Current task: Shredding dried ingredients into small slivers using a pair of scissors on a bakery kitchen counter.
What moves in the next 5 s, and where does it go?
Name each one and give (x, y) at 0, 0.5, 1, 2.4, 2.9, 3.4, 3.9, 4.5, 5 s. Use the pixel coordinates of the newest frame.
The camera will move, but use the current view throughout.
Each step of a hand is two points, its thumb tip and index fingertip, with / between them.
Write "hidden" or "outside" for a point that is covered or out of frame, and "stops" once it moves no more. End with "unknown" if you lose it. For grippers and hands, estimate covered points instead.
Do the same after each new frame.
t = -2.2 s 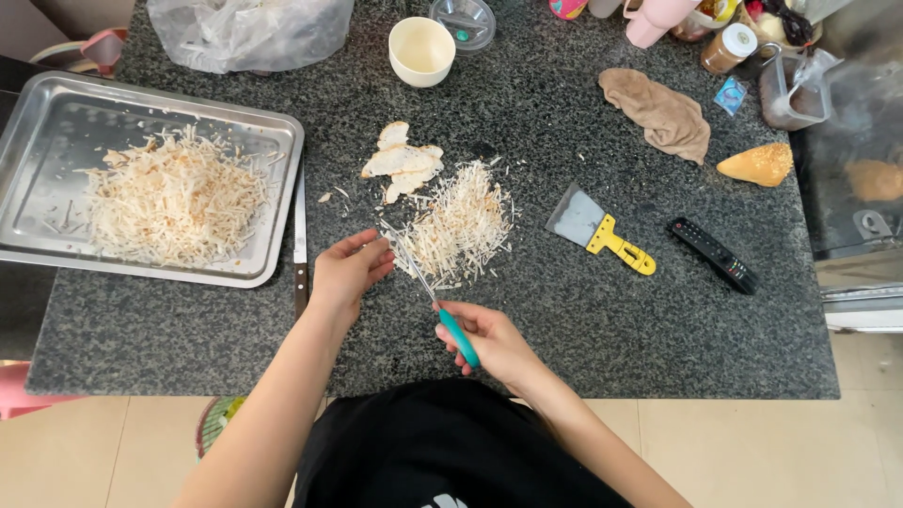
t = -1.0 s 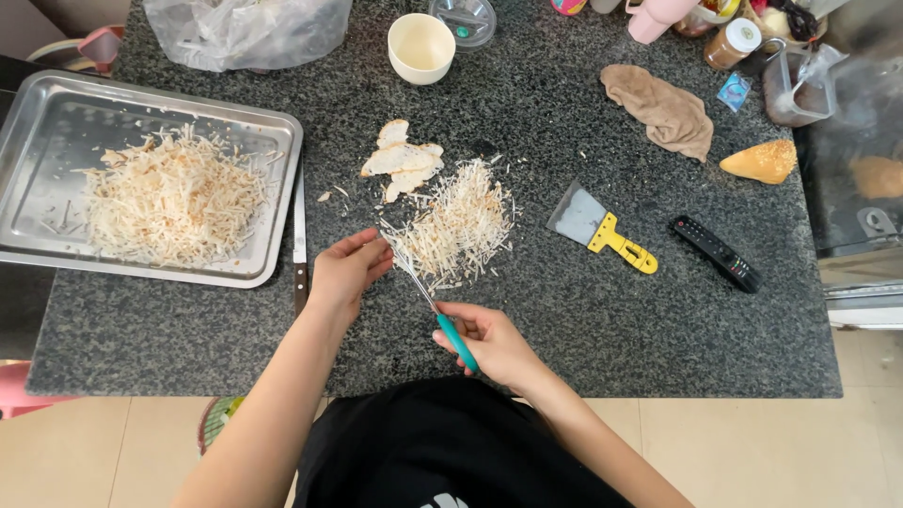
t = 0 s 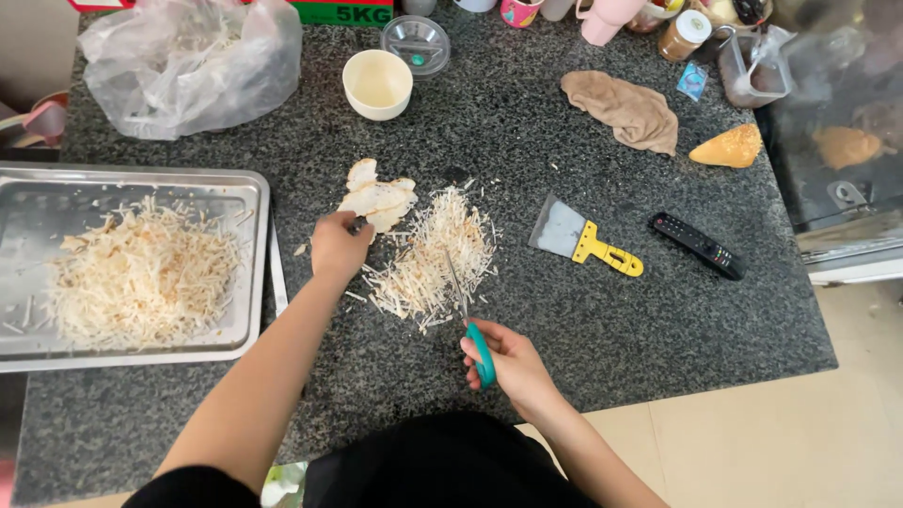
teal-handled scissors: (467, 319) (478, 308) (466, 308) (448, 329) (450, 328) (449, 327) (448, 327) (448, 322) (439, 326)
large thin dried bread slice: (372, 199) (376, 198) (377, 243) (385, 282) (390, 279) (391, 282) (392, 285) stops
left hand: (368, 230)/(352, 220) (372, 218)/(346, 193) (374, 253)/(364, 245) (360, 270)/(353, 268) (368, 271)/(354, 264) (370, 272)/(356, 265) (368, 272)/(357, 266) (362, 278)/(350, 272) (361, 281)/(349, 272)
right hand: (468, 345)/(463, 327) (471, 331)/(479, 313) (461, 330)/(465, 310) (453, 359)/(447, 332) (454, 355)/(448, 332) (452, 352)/(446, 332) (450, 353)/(446, 330) (458, 342)/(446, 327) (453, 346)/(441, 329)

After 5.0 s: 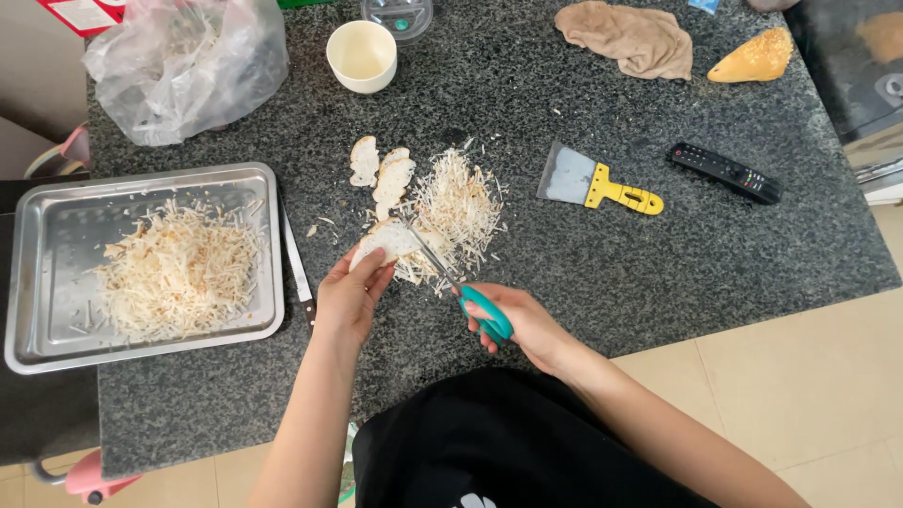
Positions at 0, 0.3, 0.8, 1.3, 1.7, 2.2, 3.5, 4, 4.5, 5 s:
teal-handled scissors: (454, 286) (456, 287) (454, 287) (481, 272) (495, 271) (485, 279) (457, 293) (457, 292) (456, 291) (471, 274)
large thin dried bread slice: (385, 243) (387, 245) (385, 246) (399, 272) (399, 282) stops
broken dried bread fragment: hidden hidden hidden hidden hidden (422, 236) (403, 240) (399, 242) (397, 244) hidden
left hand: (379, 253)/(369, 247) (379, 254)/(369, 248) (379, 257)/(368, 251) (395, 281)/(375, 265) (436, 258)/(433, 237) (414, 241)/(411, 234) (405, 243)/(391, 238) (403, 246)/(390, 240) (401, 249)/(388, 241) (398, 255)/(377, 231)
right hand: (467, 304)/(459, 290) (463, 314)/(459, 291) (468, 307)/(461, 291) (487, 288)/(482, 282) (500, 285)/(497, 285) (491, 297)/(487, 288) (469, 323)/(470, 292) (475, 327)/(465, 292) (478, 329)/(467, 290) (484, 313)/(482, 278)

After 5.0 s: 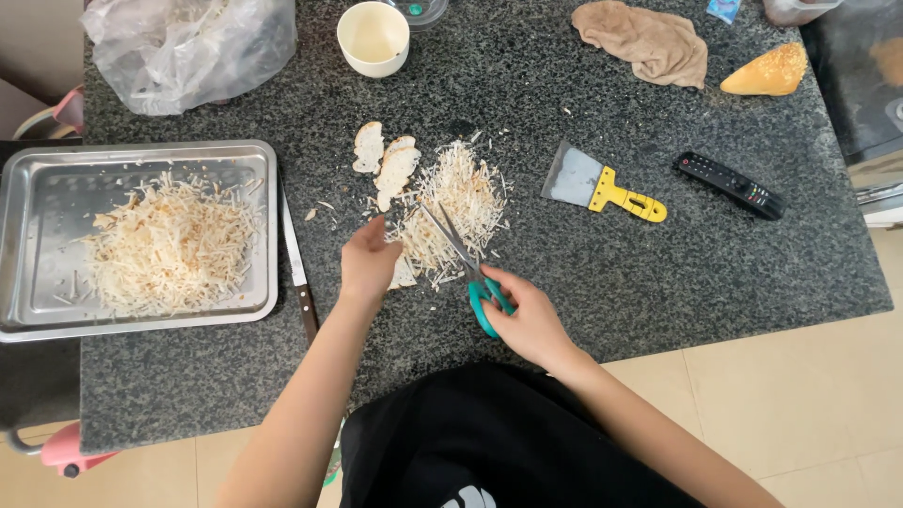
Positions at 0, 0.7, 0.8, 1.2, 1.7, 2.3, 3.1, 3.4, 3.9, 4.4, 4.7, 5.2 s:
teal-handled scissors: (473, 268) (549, 229) (549, 229) (549, 229) (549, 229) (535, 253) (521, 263) (487, 282) (483, 278) (480, 280) stops
large thin dried bread slice: (402, 274) (416, 258) (418, 253) (405, 259) (413, 260) (432, 276) (449, 243) (444, 234) stops
left hand: (398, 245)/(378, 219) (381, 300)/(358, 264) (385, 295)/(357, 263) (367, 300)/(344, 270) (381, 288)/(348, 269) (396, 283)/(384, 275) (407, 242)/(405, 248) (403, 232)/(400, 240) (401, 232)/(399, 241) (404, 232)/(399, 240) (409, 234)/(404, 241) (412, 235)/(406, 242)
right hand: (483, 309)/(483, 273) (689, 193)/(686, 179) (722, 185)/(737, 162) (722, 190)/(731, 168) (673, 200)/(692, 173) (531, 285)/(531, 267) (509, 285)/(513, 267) (487, 299)/(478, 291) (485, 299)/(477, 287) (478, 299)/(473, 288) (471, 307)/(468, 289) (470, 307)/(468, 286)

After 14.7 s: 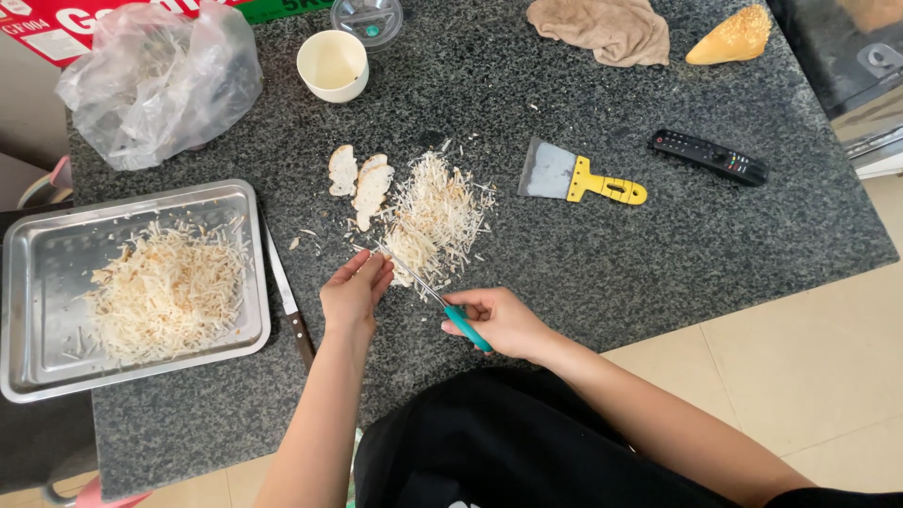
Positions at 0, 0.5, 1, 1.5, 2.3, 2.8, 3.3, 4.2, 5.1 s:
teal-handled scissors: (444, 303) (444, 304) (454, 280) (499, 249) (510, 242) (440, 257) (463, 270) (462, 267) (457, 272)
small thin dried bread slice: (343, 169) (343, 169) (343, 169) (343, 169) (347, 158) (363, 216) (381, 231) stops
left hand: (378, 256)/(366, 256) (380, 255)/(367, 257) (381, 256)/(365, 256) (359, 214)/(356, 209) (349, 158)/(347, 159) (359, 226)/(357, 232) (381, 233)/(375, 237) stops
right hand: (445, 329)/(447, 301) (448, 332)/(449, 300) (455, 309)/(462, 285) (498, 271)/(502, 248) (508, 262)/(512, 244) (447, 274)/(441, 270) (466, 295)/(467, 274) (466, 284)/(467, 272) (456, 295)/(461, 274)

